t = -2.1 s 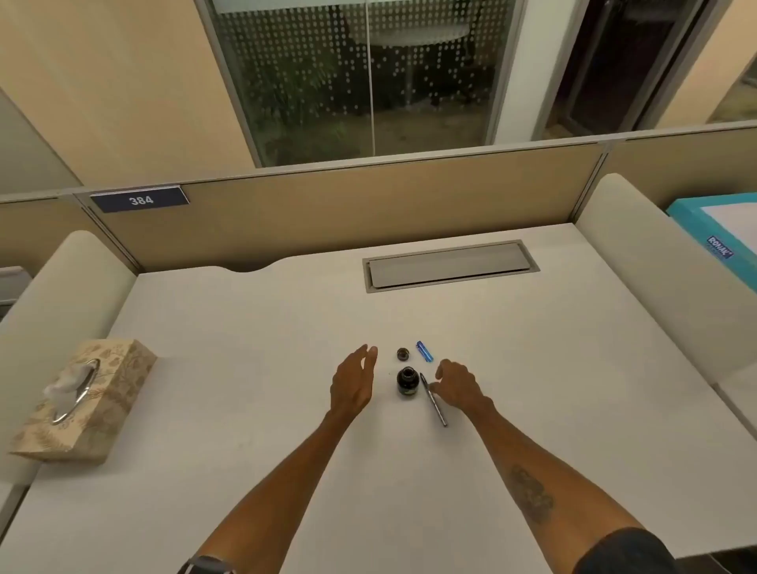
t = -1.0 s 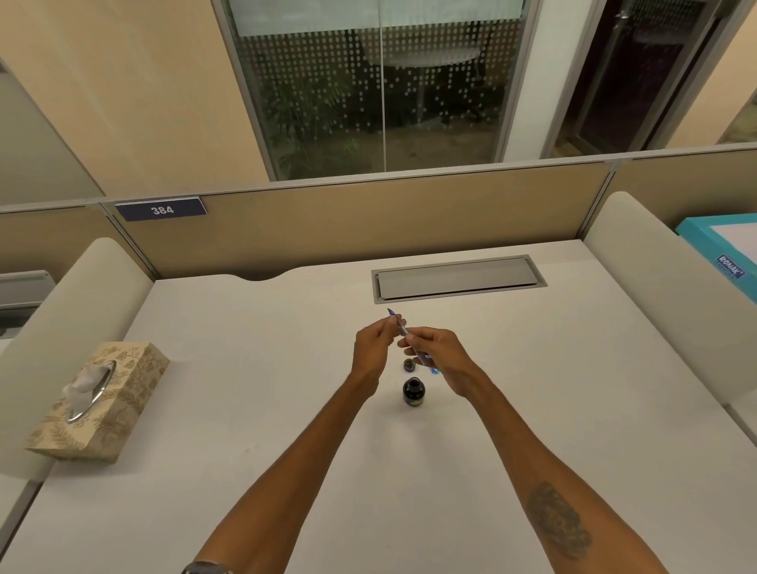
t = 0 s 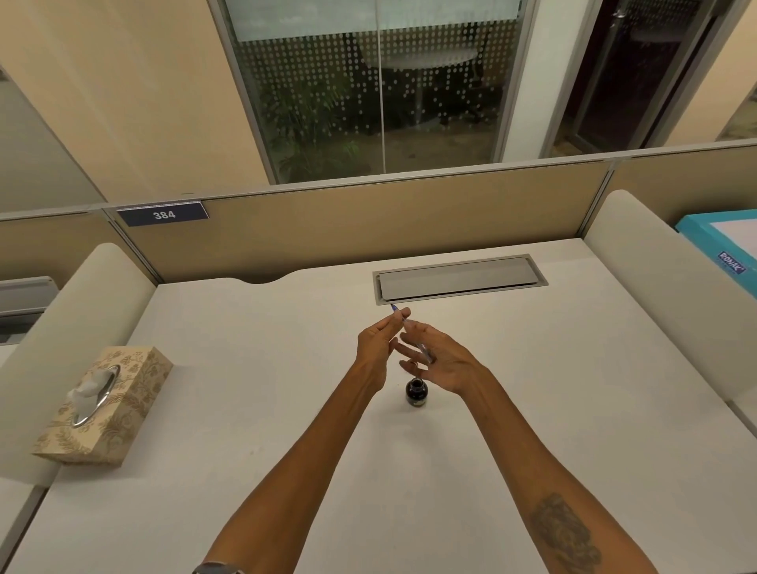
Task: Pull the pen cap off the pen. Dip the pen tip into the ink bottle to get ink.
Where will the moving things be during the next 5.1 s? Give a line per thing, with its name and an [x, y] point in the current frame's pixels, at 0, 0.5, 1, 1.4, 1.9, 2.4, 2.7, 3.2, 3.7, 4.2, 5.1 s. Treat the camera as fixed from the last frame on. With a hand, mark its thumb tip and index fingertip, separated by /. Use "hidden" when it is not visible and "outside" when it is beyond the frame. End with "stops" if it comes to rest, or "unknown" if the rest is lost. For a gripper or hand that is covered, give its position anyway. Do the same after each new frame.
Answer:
fountain pen nib section with red-tipped ink converter: [400, 316] [398, 315] [399, 316] [399, 317] [393, 319] [403, 321] [418, 326] [432, 365] [427, 373] stops
gray-blue pen barrel: [423, 349] [417, 345] [418, 345] [419, 347] [422, 365] [440, 366] [457, 371] [469, 354] [450, 360] [443, 364] [444, 357]
left hand: [401, 317]/[410, 316] [398, 316]/[406, 316] [396, 316]/[405, 316] [396, 317]/[404, 317] [382, 311]/[392, 311] [390, 317]/[401, 314] [403, 336]/[403, 331] [410, 381]/[409, 363] [422, 393]/[417, 371] [423, 383]/[422, 374] [423, 382]/[421, 376]
right hand: [406, 323]/[397, 327] [406, 324]/[398, 331] [408, 327]/[402, 331] [407, 329]/[400, 333] [415, 343]/[405, 344] [424, 334]/[419, 335] [446, 330]/[442, 332] [451, 352]/[446, 355] [438, 359]/[433, 365] [430, 362]/[429, 366] [432, 360]/[430, 363]

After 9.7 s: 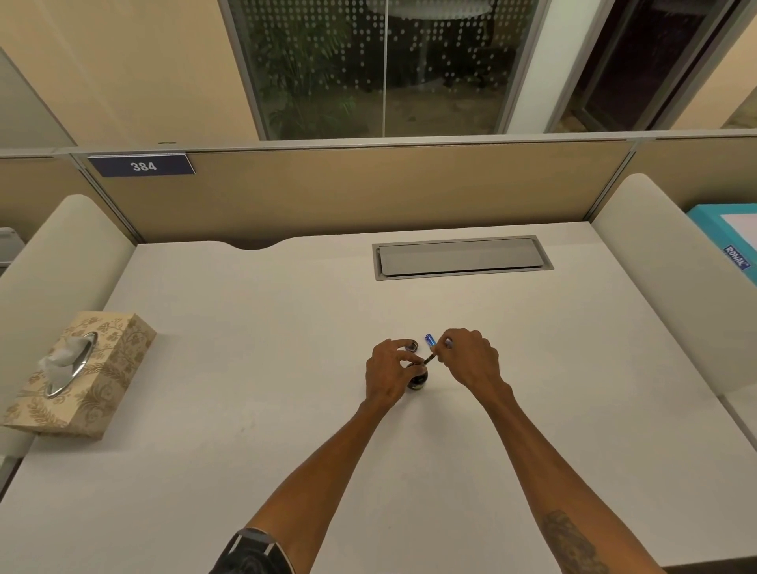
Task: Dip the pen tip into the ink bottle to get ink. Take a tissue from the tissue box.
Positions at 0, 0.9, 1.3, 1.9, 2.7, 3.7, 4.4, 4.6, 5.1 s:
fountain pen nib section with red-tipped ink converter: [427, 360] [429, 361] [432, 359] [448, 357] [404, 328] [181, 385] [86, 406] [82, 404] [81, 389]
gray-blue pen barrel: [448, 343] [454, 342] [461, 343] [497, 358] [445, 371] [261, 324] [80, 333] [47, 347] [59, 343]
left hand: [423, 367]/[420, 363] [419, 384]/[405, 356] [420, 384]/[403, 357] [414, 378]/[390, 355] [401, 324]/[401, 316] [176, 375]/[176, 377] [81, 393]/[77, 389] [78, 394]/[75, 391] [84, 394]/[75, 397]
right hand: [439, 345]/[442, 353] [443, 342]/[444, 352] [449, 345]/[450, 353] [476, 358]/[472, 359] [420, 347]/[413, 352] [236, 330]/[226, 334] [59, 356]/[55, 328] [38, 375]/[13, 344] [67, 365]/[58, 363]

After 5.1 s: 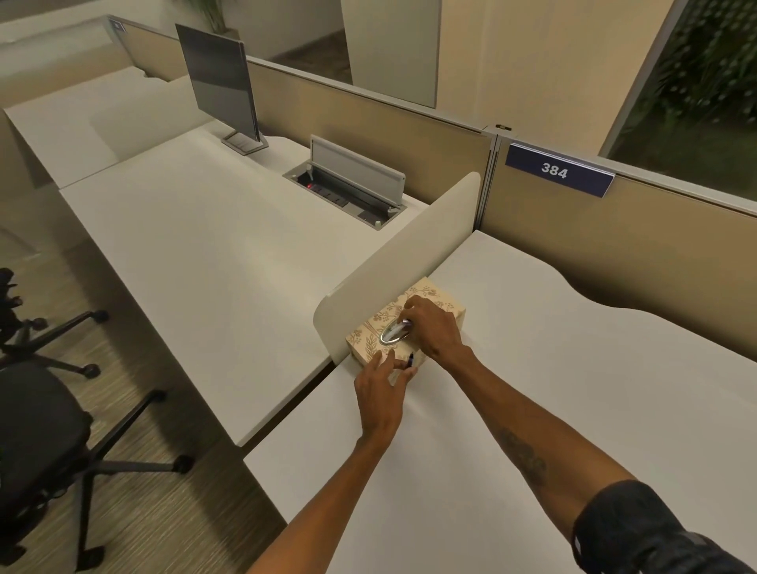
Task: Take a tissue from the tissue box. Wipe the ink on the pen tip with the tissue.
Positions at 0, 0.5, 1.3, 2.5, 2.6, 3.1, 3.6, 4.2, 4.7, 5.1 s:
fountain pen nib section with red-tipped ink converter: [410, 361] [413, 363] [410, 364] [414, 365] [415, 364] [524, 384] [688, 454] outside outside outside
gray-blue pen barrel: [421, 314] [429, 316] hidden [461, 271] [474, 269] [602, 345] outside outside outside outside
white tissue: [401, 327] [409, 323] [400, 327] [418, 298] [424, 293] [527, 353] [696, 491] outside outside outside
left hand: [413, 370]/[401, 363] [417, 369]/[404, 365] [414, 370]/[399, 359] [418, 373]/[408, 370] [419, 371]/[410, 369] [524, 396]/[520, 382] [689, 467]/[687, 446] outside outside outside
right hand: [409, 330]/[403, 323] [429, 319]/[418, 313] [410, 317]/[414, 313] [457, 277]/[457, 271] [472, 275]/[471, 270] [586, 344]/[573, 342] outside outside outside outside

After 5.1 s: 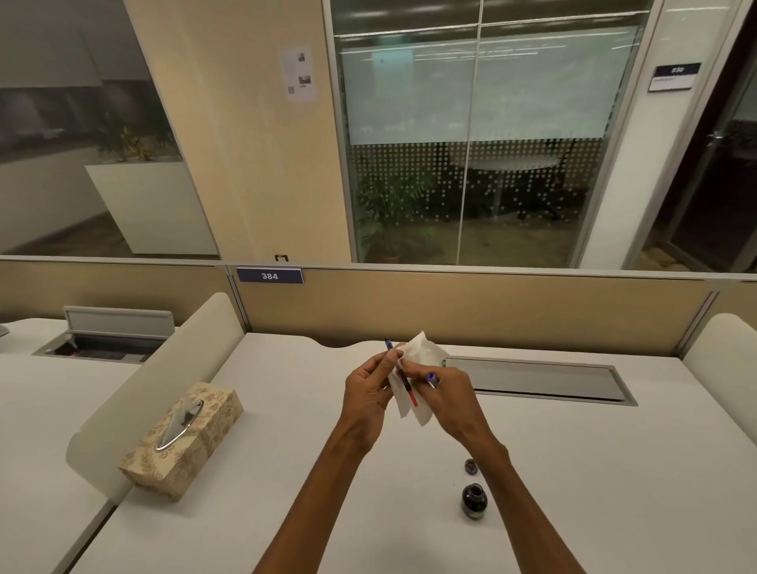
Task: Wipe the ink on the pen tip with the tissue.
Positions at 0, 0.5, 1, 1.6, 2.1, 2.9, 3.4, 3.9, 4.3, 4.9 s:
fountain pen nib section with red-tipped ink converter: [401, 374] [399, 369] [416, 379] [419, 383] [429, 375] [427, 373] [431, 378] [437, 376] stops
gray-blue pen barrel: [433, 380] [447, 358] [463, 358] [461, 361] [477, 354] [496, 364] [497, 360] [485, 354] [493, 359] [507, 356]
white tissue: [418, 369] [416, 383] [439, 380] [442, 387] [450, 367] [450, 355] [453, 372] [452, 357] [449, 355] [460, 346]
left hand: [390, 356]/[401, 352] [394, 350]/[407, 346] [413, 358]/[428, 368] [418, 364]/[430, 374] [430, 361]/[442, 371] [426, 354]/[432, 351] [429, 359]/[438, 357] [440, 357]/[445, 361] [443, 360]/[447, 369] [449, 360]/[456, 369]
right hand: [408, 383]/[405, 365] [409, 367]/[418, 346] [428, 359]/[431, 359] [437, 349]/[428, 372] [458, 337]/[436, 348] [461, 357]/[460, 335] [455, 363]/[460, 352] [454, 350]/[454, 343] [465, 353]/[457, 349] [476, 347]/[477, 332]

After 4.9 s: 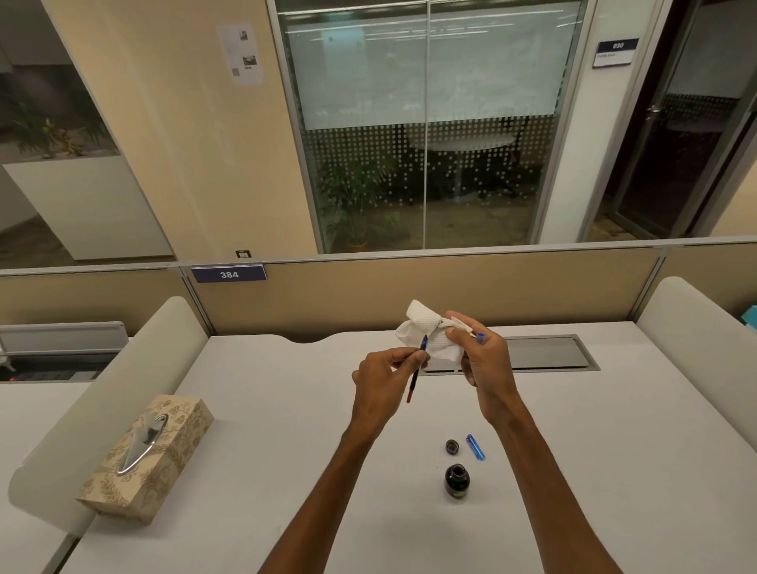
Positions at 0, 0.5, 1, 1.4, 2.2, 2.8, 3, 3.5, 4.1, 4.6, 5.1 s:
fountain pen nib section with red-tipped ink converter: [416, 370] [418, 376] [424, 373] [419, 376] [418, 366] [421, 364] [422, 365] [429, 351] [433, 361] [420, 357] [400, 342]
gray-blue pen barrel: [480, 338] [489, 338] [482, 346] [484, 370] [483, 353] [477, 350] [481, 346] [482, 343] [487, 347] [454, 375] [455, 406]
white tissue: [433, 333] [440, 335] [428, 342] [439, 332] [440, 359] [438, 355] [441, 356] [440, 353] [442, 340] [407, 374] [394, 367]
left hand: [423, 348]/[431, 357] [424, 352]/[431, 363] [424, 352]/[439, 366] [423, 355]/[438, 368] [416, 349]/[429, 349] [419, 344]/[430, 346] [423, 347]/[435, 356] [418, 349]/[429, 364] [434, 345]/[441, 336] [412, 338]/[425, 340] [391, 331]/[401, 329]
right hand: [449, 332]/[449, 317] [459, 333]/[462, 318] [450, 343]/[438, 333] [465, 332]/[455, 322] [453, 348]/[455, 335] [440, 345]/[445, 334] [448, 339]/[449, 333] [449, 337]/[445, 333] [451, 332]/[453, 325] [418, 363]/[415, 360] [439, 380]/[432, 389]

